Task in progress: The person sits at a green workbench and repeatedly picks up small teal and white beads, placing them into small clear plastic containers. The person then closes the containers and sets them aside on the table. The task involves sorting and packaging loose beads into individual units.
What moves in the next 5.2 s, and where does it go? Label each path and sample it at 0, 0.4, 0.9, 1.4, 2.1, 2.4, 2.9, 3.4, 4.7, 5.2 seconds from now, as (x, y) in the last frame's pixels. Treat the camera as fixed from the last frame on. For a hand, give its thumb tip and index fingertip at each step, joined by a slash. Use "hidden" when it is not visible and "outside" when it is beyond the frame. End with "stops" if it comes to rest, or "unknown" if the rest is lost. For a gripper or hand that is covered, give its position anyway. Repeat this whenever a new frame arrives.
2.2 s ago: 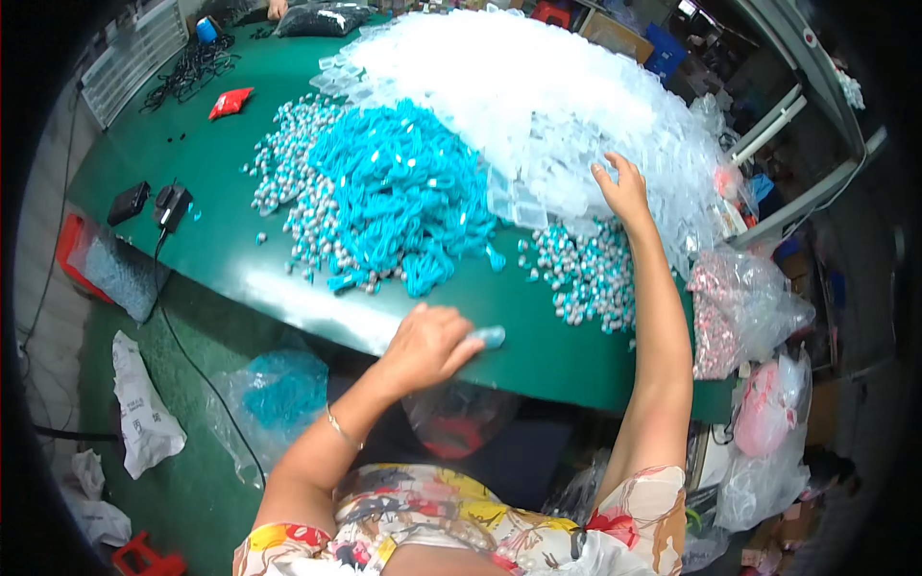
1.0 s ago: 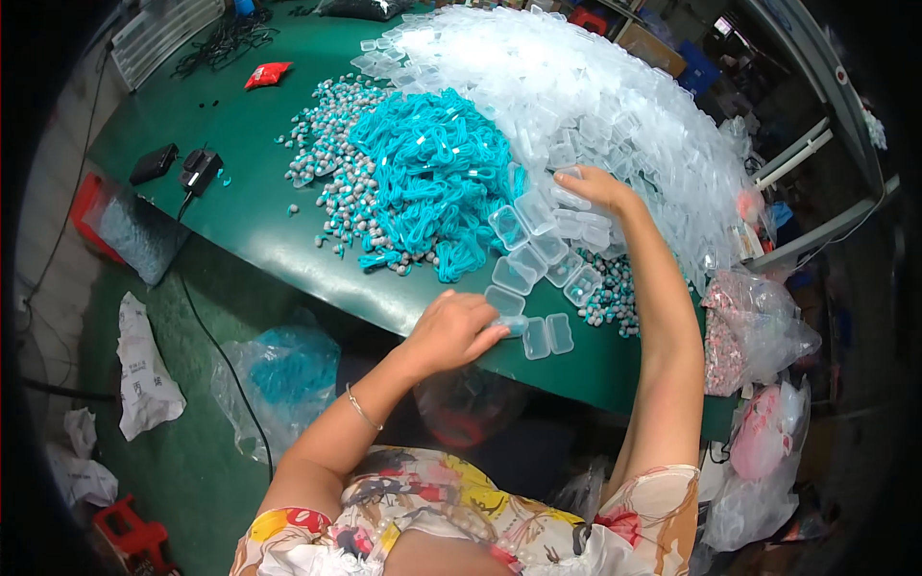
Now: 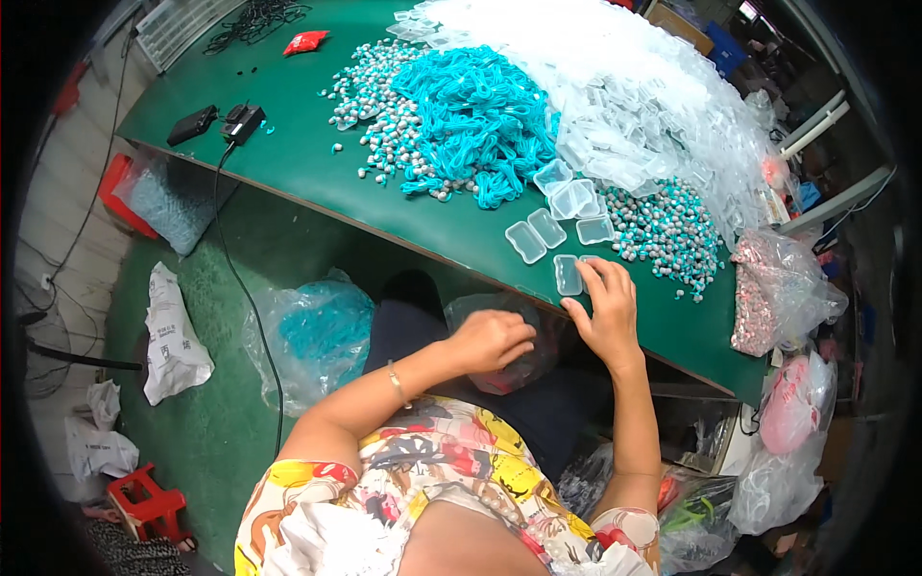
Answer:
small clear hinged plastic case: (578, 275) (563, 287) (575, 278) (569, 277) (569, 277) (570, 272) (569, 293) (569, 295) (575, 288) (577, 303)
small teal cord bundle: hidden hidden hidden (422, 209) (422, 209) (422, 209) (422, 209) (477, 206) (573, 294) hidden
left hand: (528, 349)/(529, 336) (440, 206)/(438, 193) (458, 221)/(453, 213) (463, 226)/(465, 217) (562, 292)/(564, 286) (564, 298)/(565, 286) (570, 306)/(570, 278) (564, 311)/(568, 277) (565, 307)/(572, 263) (566, 310)/(563, 292)
right hand: (567, 301)/(581, 265) (563, 308)/(570, 284) (588, 273)/(602, 259) (616, 248)/(625, 241) (589, 297)/(589, 291) (579, 292)/(576, 285) (493, 226)/(487, 211) (494, 215)/(490, 198) (592, 284)/(599, 265) (572, 315)/(578, 297)

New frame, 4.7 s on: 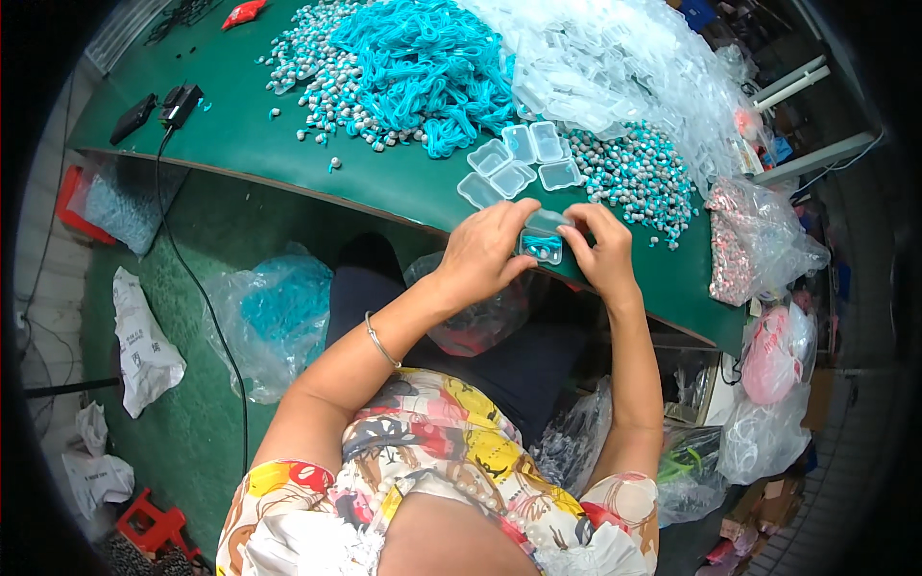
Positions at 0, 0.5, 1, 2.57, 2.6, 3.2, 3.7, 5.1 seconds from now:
small clear hinged plastic case: (542, 239) (544, 255) (521, 298) hidden hidden hidden hidden hidden
small clear hinged plastic case: (500, 163) (500, 163) (504, 162) (537, 220) stops
left hand: (532, 259)/(537, 212) (533, 263)/(528, 243) (515, 304)/(506, 291) (372, 171)/(375, 162) (372, 169)/(375, 160) (528, 237)/(528, 227) (531, 256)/(532, 223) (527, 257)/(526, 218)
right hand: (560, 233)/(566, 213) (540, 268)/(546, 248) (523, 194)/(525, 179) (589, 232)/(593, 229) (589, 234)/(593, 232) (546, 242)/(547, 238) (554, 245)/(550, 237) (564, 231)/(558, 222)

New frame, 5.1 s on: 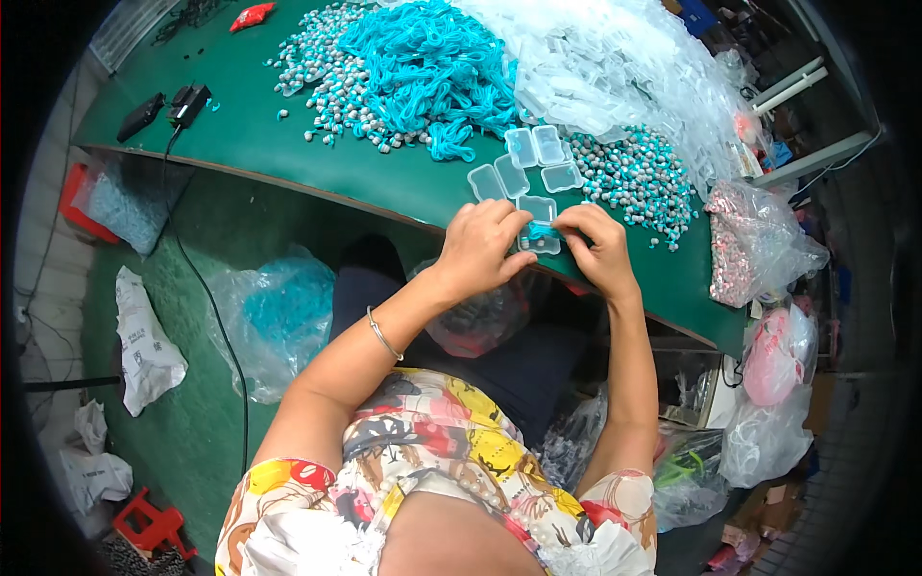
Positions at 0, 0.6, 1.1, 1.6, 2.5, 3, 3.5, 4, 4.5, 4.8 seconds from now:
small clear hinged plastic case: (537, 226) (539, 224) (542, 232) (541, 241) (520, 260) hidden hidden hidden hidden hidden
small clear hinged plastic case: (498, 180) (498, 180) (498, 180) (498, 180) (498, 180) (503, 201) (514, 211) stops
left hand: (529, 258)/(528, 220) (531, 258)/(530, 227) (532, 258)/(530, 217) (528, 258)/(525, 226) (510, 264)/(504, 252) (512, 303)/(508, 293) (389, 152)/(383, 145) (426, 180)/(427, 168) (493, 219)/(497, 211) (501, 234)/(497, 206)
right hand: (565, 232)/(559, 224) (561, 213)/(558, 197) (559, 225)/(569, 210) (566, 248)/(570, 236) (526, 253)/(522, 243) (508, 231)/(518, 218) (559, 224)/(567, 212) (582, 207)/(587, 201) (519, 231)/(519, 225) (521, 200)/(522, 194)

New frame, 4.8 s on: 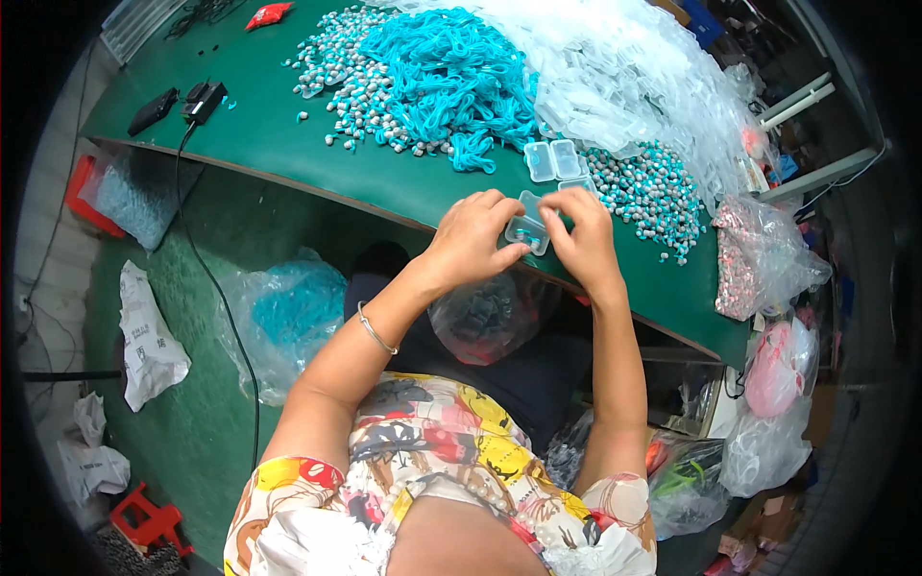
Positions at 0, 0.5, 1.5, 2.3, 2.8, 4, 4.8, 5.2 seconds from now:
small clear hinged plastic case: (530, 226) (534, 226) (537, 226) (539, 256) hidden hidden hidden hidden
small clear hinged plastic case: (578, 186) (578, 186) (578, 186) (578, 186) (578, 195) (537, 224) stops
small teal cord bundle: hidden (520, 168) (534, 234) hidden hidden hidden hidden hidden
teal and white bead: hidden hidden hidden hidden hidden (461, 186) (541, 241) hidden
left hand: (520, 245)/(517, 218) (521, 253)/(524, 218) (519, 252)/(522, 214) (534, 259)/(521, 248) (491, 220)/(488, 213) (452, 185)/(445, 181) (533, 242)/(528, 233) (537, 250)/(535, 224)
right hand: (541, 213)/(542, 207) (525, 182)/(529, 167) (552, 221)/(557, 204) (547, 237)/(548, 223) (593, 210)/(596, 202) (579, 193)/(582, 187) (557, 246)/(557, 242) (558, 245)/(558, 243)

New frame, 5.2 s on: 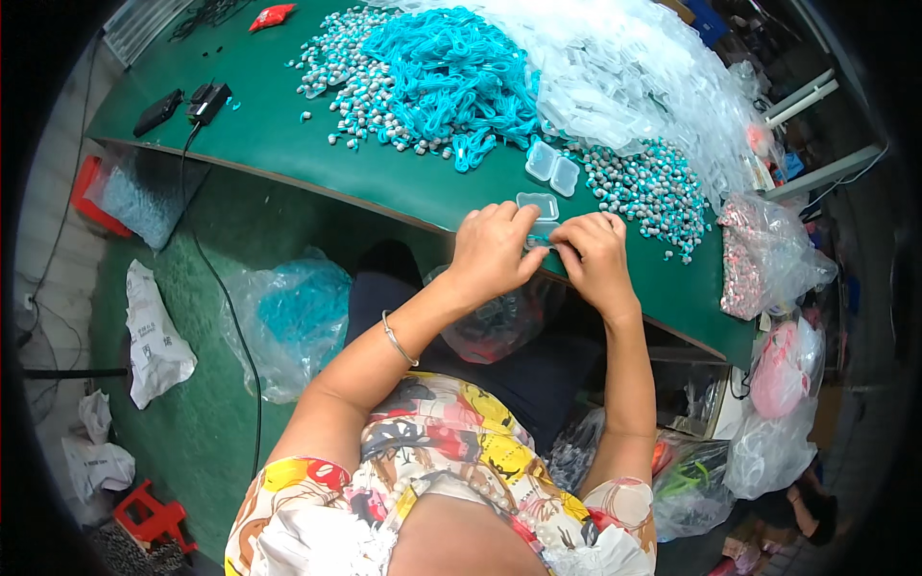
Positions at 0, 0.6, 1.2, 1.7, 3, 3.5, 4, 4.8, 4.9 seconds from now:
small clear hinged plastic case: (539, 223) (539, 236) (538, 224) (528, 224) (539, 230) (538, 243) (533, 243) (531, 245) (528, 254)
small teal cord bundle: hidden hidden (546, 198) hidden (538, 243) (539, 245) (534, 243) hidden hidden
left hand: (537, 247)/(534, 222) (530, 253)/(529, 224) (532, 255)/(529, 224) (525, 253)/(523, 222) (528, 256)/(531, 201) (523, 262)/(530, 221) (522, 261)/(528, 218) (522, 259)/(531, 225) (526, 263)/(527, 236)
right hand: (558, 243)/(558, 241) (508, 173)/(500, 163) (557, 212)/(560, 197) (545, 238)/(545, 228) (555, 224)/(561, 204) (565, 246)/(553, 228) (570, 250)/(567, 238) (539, 262)/(547, 235) (539, 266)/(546, 244)

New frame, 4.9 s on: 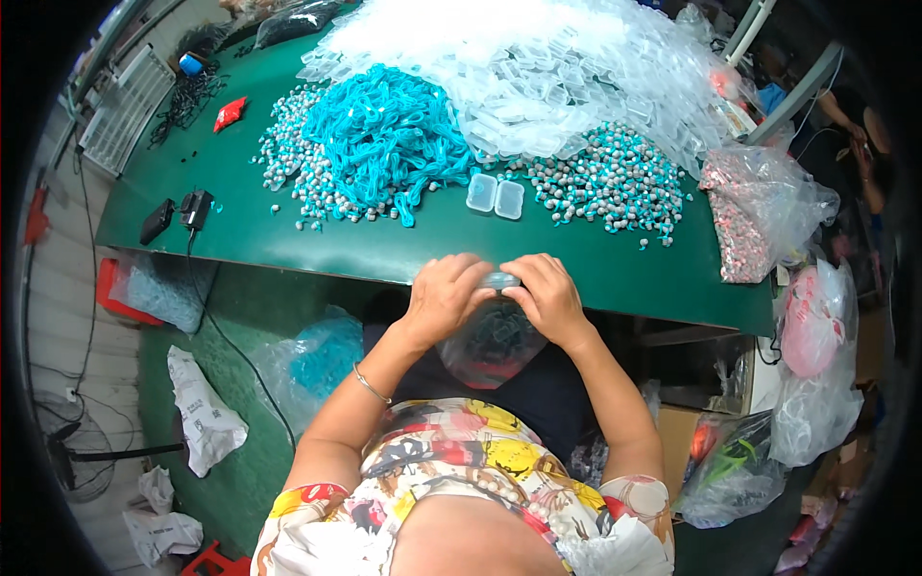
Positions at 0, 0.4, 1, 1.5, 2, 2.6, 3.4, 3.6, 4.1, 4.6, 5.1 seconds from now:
small clear hinged plastic case: (498, 281) (517, 320) hidden hidden hidden hidden hidden hidden hidden hidden hidden
small clear hinged plastic case: (496, 197) (496, 197) (480, 209) (482, 227) (487, 241) (504, 232) (469, 230) stops
small clear hinged plastic case: hidden hidden hidden hidden hidden hidden (508, 233) (519, 242) (520, 250) (520, 250) hidden
left hand: (492, 293)/(488, 267) (509, 334)/(503, 314) (473, 237)/(455, 199) (481, 230)/(482, 203) (492, 234)/(501, 218) (491, 220)/(502, 212) (445, 215)/(437, 190) (391, 224)/(386, 211) (396, 219)/(389, 211) (432, 244)/(427, 233) (465, 246)/(458, 235)
right hand: (507, 292)/(507, 270) (504, 251)/(509, 224) (498, 225)/(501, 206) (473, 259)/(492, 208) (474, 258)/(502, 222) (485, 244)/(502, 220) (517, 231)/(521, 224) (523, 256)/(523, 253) (529, 212)/(531, 204) (508, 188)/(513, 182) (484, 244)/(476, 240)

